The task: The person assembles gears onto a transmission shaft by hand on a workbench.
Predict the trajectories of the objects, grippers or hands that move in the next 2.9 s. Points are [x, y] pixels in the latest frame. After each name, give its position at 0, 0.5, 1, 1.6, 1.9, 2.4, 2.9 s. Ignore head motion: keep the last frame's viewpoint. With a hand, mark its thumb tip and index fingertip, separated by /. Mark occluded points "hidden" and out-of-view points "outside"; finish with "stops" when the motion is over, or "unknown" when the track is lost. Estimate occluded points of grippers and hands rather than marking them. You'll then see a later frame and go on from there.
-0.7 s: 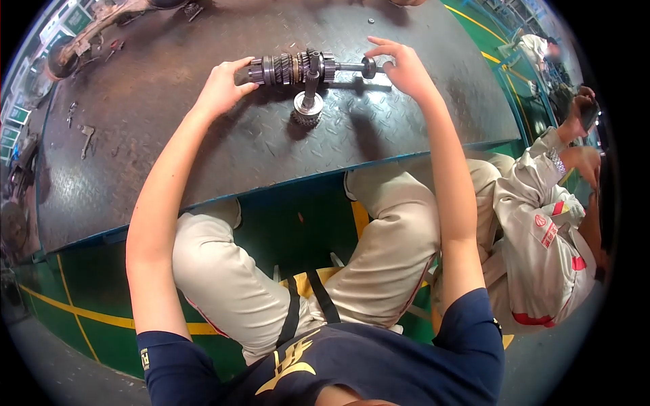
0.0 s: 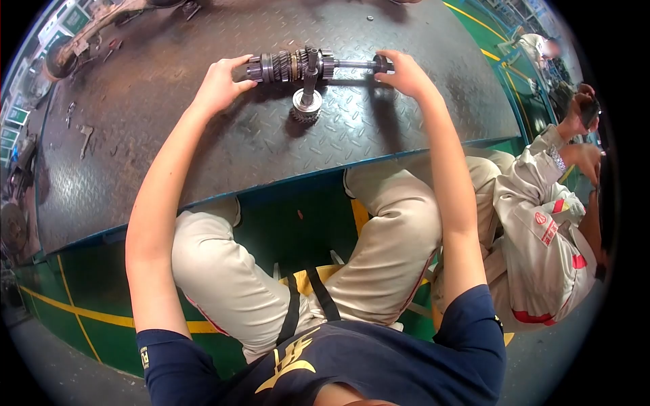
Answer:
dark metal ring (bearing): [381, 64] [354, 72] [336, 69] [377, 73] [384, 75] [355, 71] [355, 71]
left hand: [250, 83]/[250, 54] [251, 82]/[251, 52] [250, 84]/[251, 55] [251, 84]/[250, 56] [248, 83]/[250, 52] [250, 84]/[251, 54] [204, 71]/[198, 67]
right hand: [379, 75]/[379, 53] [388, 89]/[375, 79] [350, 76]/[344, 49] [380, 86]/[375, 64] [390, 89]/[388, 77] [388, 54]/[371, 50] [368, 43]/[376, 50]

